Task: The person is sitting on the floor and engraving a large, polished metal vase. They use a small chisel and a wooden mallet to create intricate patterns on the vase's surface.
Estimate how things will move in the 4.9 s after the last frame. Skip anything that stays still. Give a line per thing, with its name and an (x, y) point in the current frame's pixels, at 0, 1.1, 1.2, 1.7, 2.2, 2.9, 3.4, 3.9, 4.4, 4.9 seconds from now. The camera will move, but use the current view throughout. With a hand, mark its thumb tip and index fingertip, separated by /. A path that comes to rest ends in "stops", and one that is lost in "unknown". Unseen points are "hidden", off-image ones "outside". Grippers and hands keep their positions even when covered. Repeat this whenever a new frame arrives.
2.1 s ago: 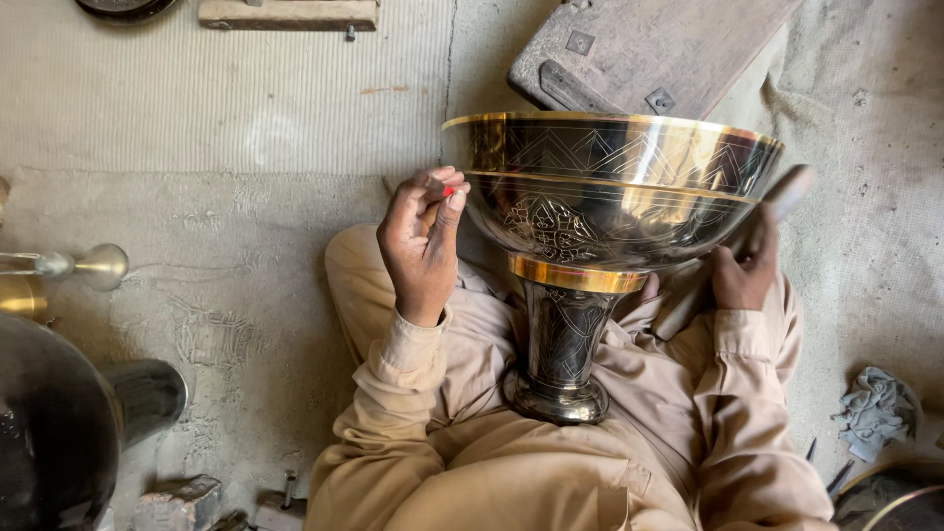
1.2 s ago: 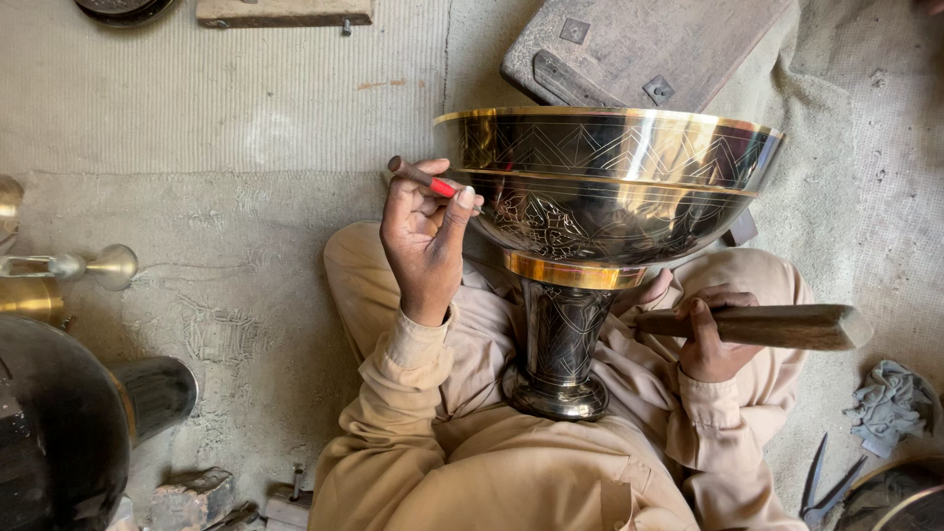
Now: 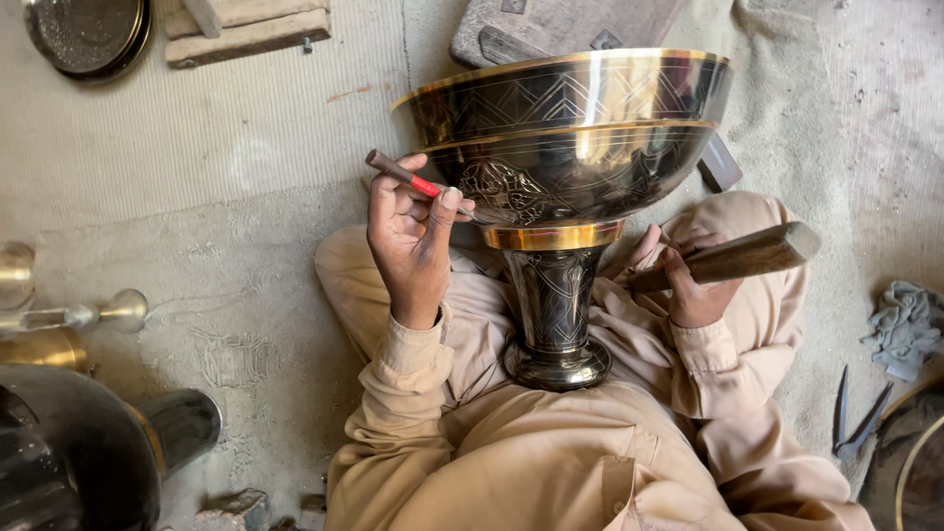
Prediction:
small chisel with red band: (422, 186) (458, 183) (453, 182) (458, 185) (460, 181) (438, 194) (381, 203) (444, 189) (599, 153) (662, 116)
wooden mallet stick: (726, 260) (725, 234) (725, 233) (724, 231) (725, 229) (737, 220) (729, 214) (731, 259) (764, 204) (736, 221)
left hand: (450, 192)/(421, 159) (486, 192)/(461, 158) (481, 191)/(457, 158) (483, 193)/(463, 159) (486, 189)/(465, 154) (461, 195)/(444, 169) (405, 204)/(381, 176) (479, 202)/(450, 162) (614, 176)/(619, 133) (664, 141)/(694, 86)
right hand: (668, 250)/(684, 249) (656, 248)/(673, 243) (656, 247)/(671, 243) (655, 247)/(671, 243) (656, 248)/(670, 243) (662, 244)/(670, 241) (655, 250)/(666, 243) (640, 269)/(651, 262) (691, 260)/(714, 235) (678, 288)/(715, 243)

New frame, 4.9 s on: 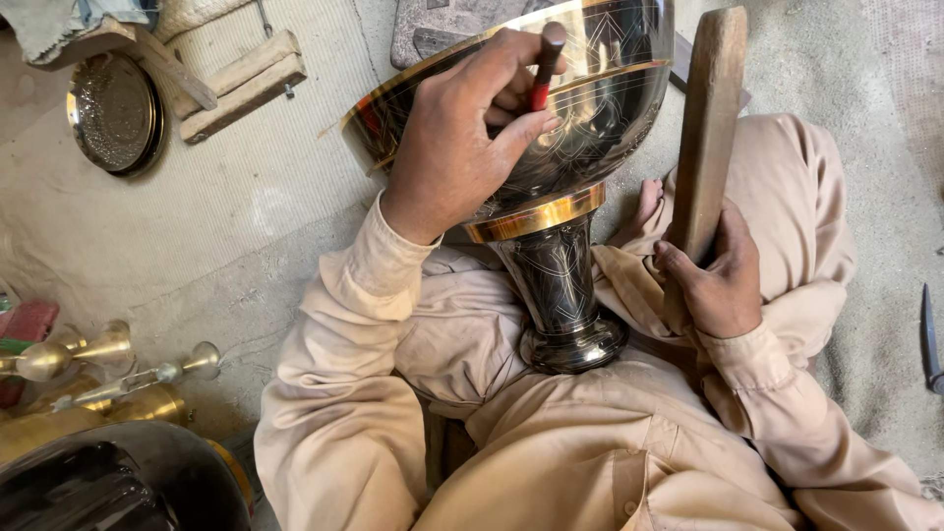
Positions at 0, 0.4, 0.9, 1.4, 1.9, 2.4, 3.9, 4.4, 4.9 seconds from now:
small chisel with red band: (541, 89) (518, 61) (495, 79) (507, 68) (626, 100) (642, 116) (646, 108) (642, 109) (633, 116)
wooden mallet stick: (705, 162) (695, 174) (663, 199) (665, 193) (755, 136) (778, 141) (766, 109) (795, 121) (793, 121)
left hand: (556, 111)/(558, 50) (549, 93)/(536, 36) (527, 109)/(503, 62) (539, 102)/(523, 54) (600, 122)/(663, 51) (605, 147)/(681, 94) (606, 98)/(651, 89) (608, 120)/(643, 94) (600, 128)/(634, 105)
right hand: (658, 248)/(688, 191) (653, 242)/(667, 195) (643, 232)/(644, 204) (644, 233)/(644, 203) (665, 225)/(701, 198) (674, 221)/(707, 197) (691, 219)/(719, 185) stops

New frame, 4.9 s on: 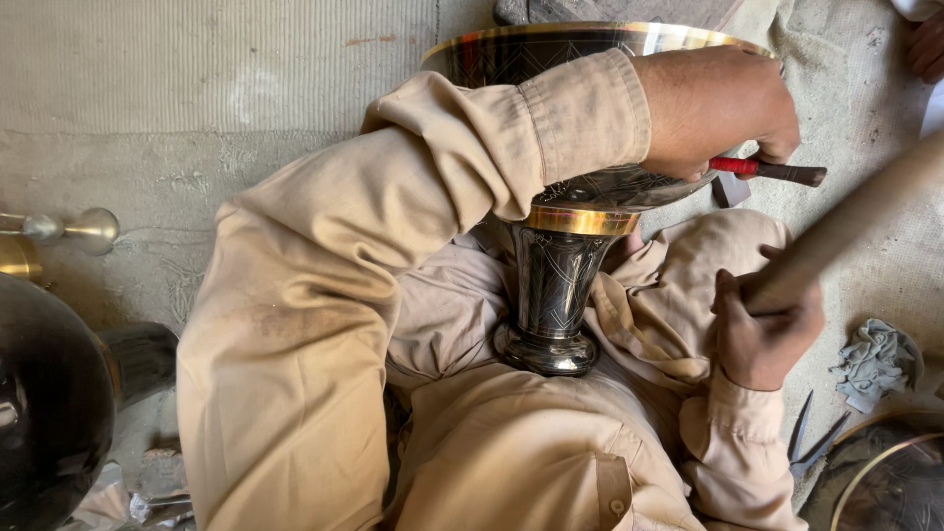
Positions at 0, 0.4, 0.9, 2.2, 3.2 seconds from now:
small chisel with red band: (748, 168) (737, 174) (725, 183) (691, 209) (772, 141)
wooden mallet stick: (848, 229) (839, 245) (813, 243) (776, 288) (815, 204)
left hand: (708, 165)/(757, 159) (688, 185)/(733, 179) (670, 187)/(730, 186) (654, 198)/(669, 216) (728, 168)/(818, 129)
right hand: (724, 277)/(761, 259) (719, 284)/(750, 275) (703, 277)/(740, 277) (681, 270)/(701, 274) (726, 275)/(810, 239)

